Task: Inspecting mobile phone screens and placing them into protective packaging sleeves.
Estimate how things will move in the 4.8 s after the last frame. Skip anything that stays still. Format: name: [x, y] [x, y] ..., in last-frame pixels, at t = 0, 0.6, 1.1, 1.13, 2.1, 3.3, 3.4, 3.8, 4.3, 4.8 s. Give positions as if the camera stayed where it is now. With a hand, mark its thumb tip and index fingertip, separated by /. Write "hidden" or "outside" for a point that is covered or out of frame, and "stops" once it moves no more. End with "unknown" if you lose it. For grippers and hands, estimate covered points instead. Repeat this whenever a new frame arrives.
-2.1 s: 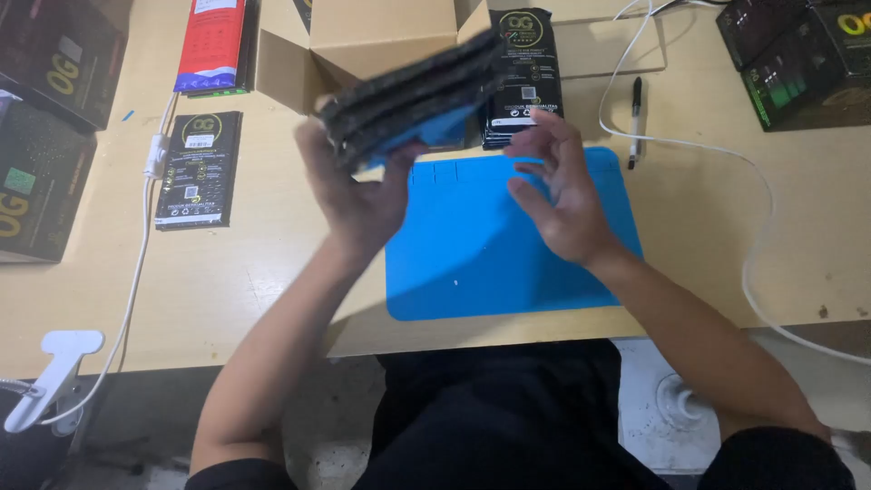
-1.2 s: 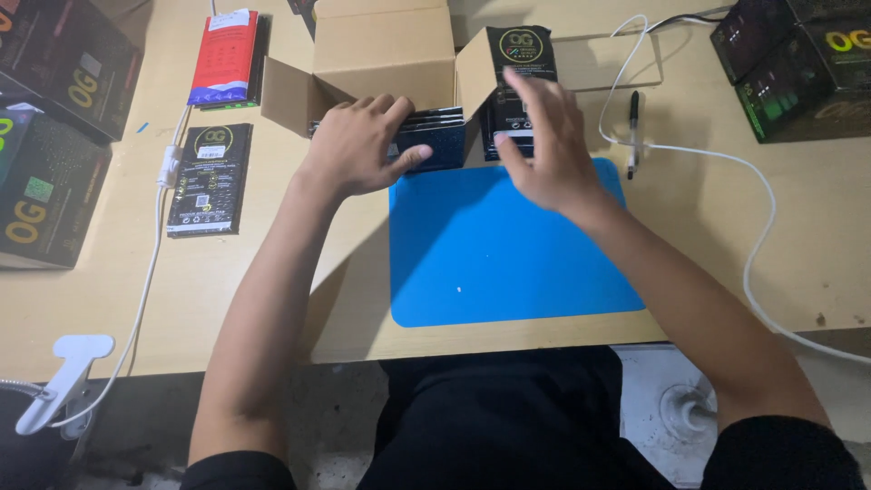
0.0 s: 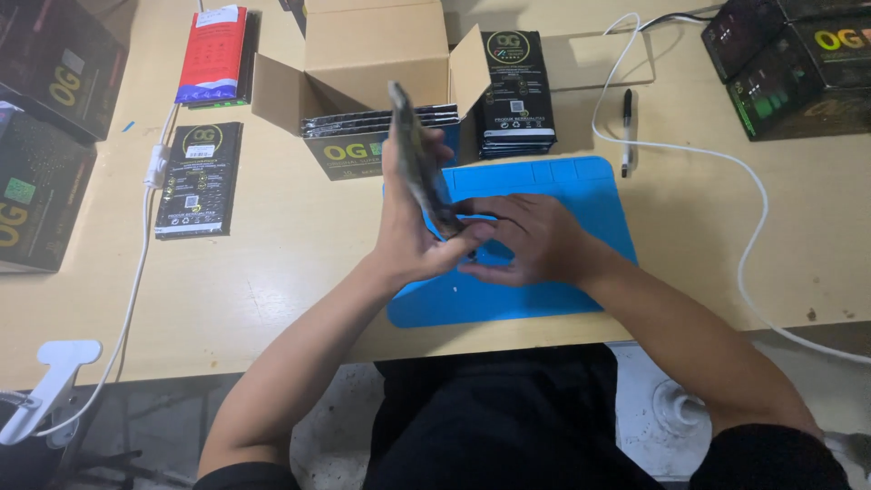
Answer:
black OG protective sleeve: [425, 163] [458, 188] [465, 204] [468, 208] [453, 223] stops
phone screen with orange flex cable: hidden hidden [613, 108] [617, 105] [477, 132] [512, 114] [516, 117] [507, 126] [507, 117] [562, 80]
left hand: [491, 228]/[394, 112] [461, 212]/[495, 156] [485, 247]/[472, 149] [485, 253]/[476, 157] [468, 180]/[477, 175] [493, 216]/[509, 232] [495, 224]/[506, 233] [498, 239]/[499, 237] [487, 210]/[519, 221] [502, 224]/[522, 197]
right hand: [457, 267]/[477, 231] [515, 205]/[507, 196] [700, 76]/[668, 78] [694, 76]/[666, 81] [495, 192]/[489, 176] [508, 179]/[509, 163] [502, 187]/[509, 177] [501, 197]/[503, 185] [523, 159]/[508, 148] [578, 120]/[567, 111]

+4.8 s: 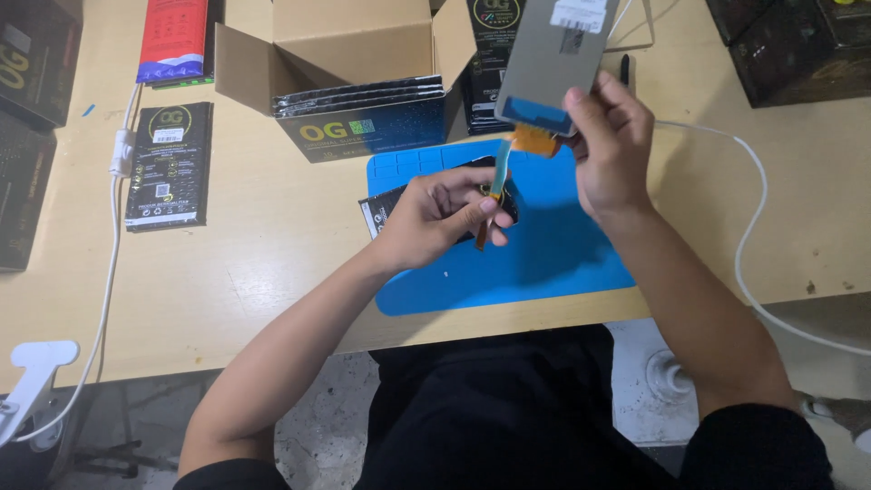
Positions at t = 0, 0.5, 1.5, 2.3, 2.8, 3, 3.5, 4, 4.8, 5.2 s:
phone screen with orange flex cable: [555, 48] [540, 59] [450, 139] [495, 121] [445, 160] [447, 204] [461, 155] [470, 123] [512, 198] [469, 158]
left hand: [492, 208]/[514, 178] [470, 204]/[474, 184] [490, 221]/[504, 227] [497, 230]/[506, 229] [470, 226]/[457, 197] [463, 271]/[450, 226] [485, 206]/[452, 135] [442, 158]/[425, 101] [500, 223]/[512, 165] [463, 180]/[471, 137]
right hand: [573, 92]/[561, 83] [553, 106]/[540, 87] [495, 175]/[480, 190] [516, 200]/[487, 152] [455, 267]/[460, 162] [454, 248]/[451, 183] [471, 251]/[460, 136] [501, 172]/[514, 89] [537, 139]/[537, 81] [461, 244]/[483, 119]

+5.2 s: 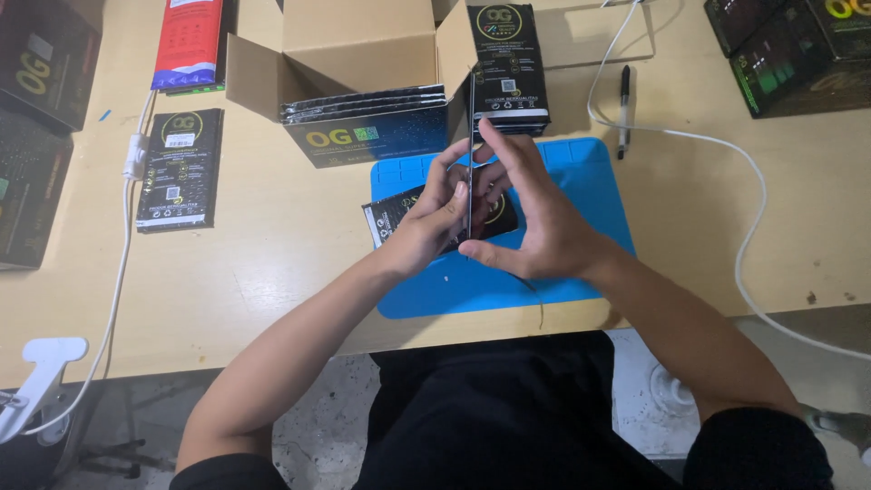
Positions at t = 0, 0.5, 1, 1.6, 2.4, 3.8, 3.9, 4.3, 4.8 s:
phone screen with orange flex cable: [471, 163] [481, 271] [493, 308] [497, 256] [505, 222] [471, 105] [484, 94] [482, 99] [489, 90]
left hand: [464, 185]/[473, 143] [461, 282]/[473, 208] [460, 307]/[492, 267] [461, 294]/[509, 203] [489, 211]/[506, 217] [488, 190]/[485, 180] [488, 193]/[488, 189] [472, 187]/[494, 202] [493, 201]/[492, 181]
right hand: [461, 247]/[484, 126] [469, 272]/[467, 290] [508, 381]/[476, 296] [465, 255]/[482, 187] [526, 181]/[531, 101] [497, 182]/[486, 136] [504, 174]/[494, 132] [509, 162]/[497, 125] [489, 179]/[491, 132]

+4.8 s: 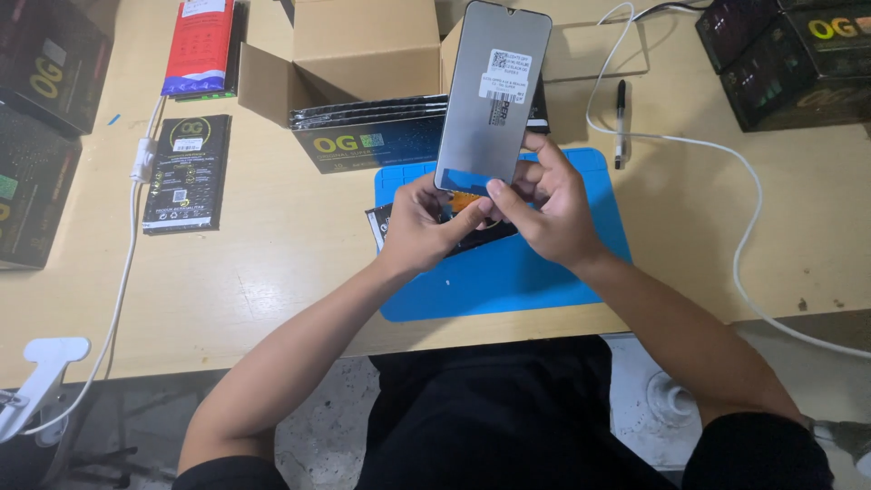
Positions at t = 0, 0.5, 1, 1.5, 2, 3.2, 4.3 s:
phone screen with orange flex cable: [491, 101] [548, 68] [548, 67] [466, 126] [463, 191] [465, 166] [494, 234]
left hand: [494, 206]/[494, 187] [487, 202]/[486, 150] [486, 227]/[495, 229] [472, 196]/[487, 186] [470, 206]/[483, 208] [478, 211]/[468, 209] [502, 276]/[487, 251]
right hand: [491, 185]/[493, 140] [548, 134]/[550, 95] [550, 130]/[553, 91] [504, 176]/[486, 149] [498, 191]/[456, 193] [465, 278]/[470, 154] [482, 329]/[497, 236]

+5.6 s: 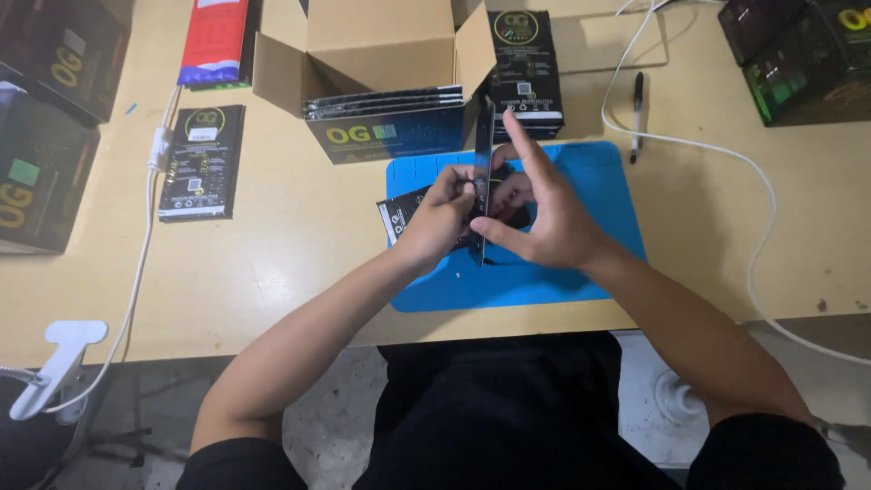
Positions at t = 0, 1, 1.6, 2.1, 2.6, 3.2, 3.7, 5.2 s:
phone screen with orange flex cable: [485, 174] [465, 213] [459, 224] [465, 183] [492, 145] [515, 187] [517, 225] [497, 210]
left hand: [469, 183]/[485, 176] [484, 222]/[457, 239] [468, 251]/[459, 256] [476, 194]/[449, 155] [465, 181]/[459, 139] [502, 233]/[502, 165] [512, 239]/[500, 178] [515, 263]/[509, 197]
right hand: [476, 225]/[512, 115] [483, 242]/[451, 173] [490, 222]/[457, 178] [483, 223]/[462, 171] [497, 189]/[535, 103] [516, 178]/[520, 119] [492, 172]/[500, 153] [495, 162]/[477, 193]

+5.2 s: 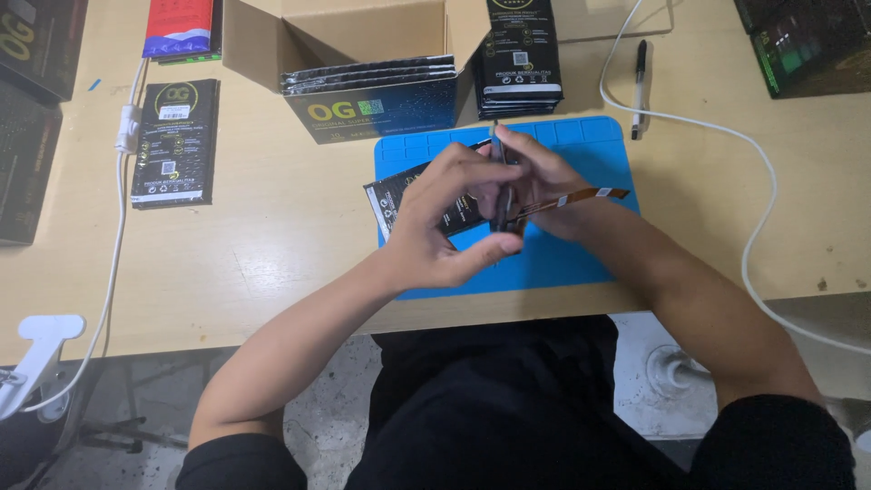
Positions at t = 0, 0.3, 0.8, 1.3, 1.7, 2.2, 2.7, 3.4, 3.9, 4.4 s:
phone screen with orange flex cable: [504, 184] [514, 193] [529, 121] [533, 105] [503, 62] [496, 92] [509, 78] [590, 27] [544, 64] [503, 96]
left hand: [525, 246]/[520, 171] [539, 273]/[538, 159] [494, 205]/[476, 134] [480, 164]/[478, 150] [487, 169]/[459, 123] [510, 177]/[514, 192] [501, 186]/[516, 182] [507, 188]/[523, 147] [496, 191]/[523, 171] [508, 191]/[533, 173]
right hand: [501, 129]/[480, 165] [505, 123]/[486, 177] [568, 93]/[581, 52] [541, 119]/[545, 80] [506, 159]/[503, 135] [503, 141]/[498, 138] [511, 139]/[509, 134] [580, 82]/[579, 79] [544, 100]/[543, 108] [515, 122]/[511, 131]

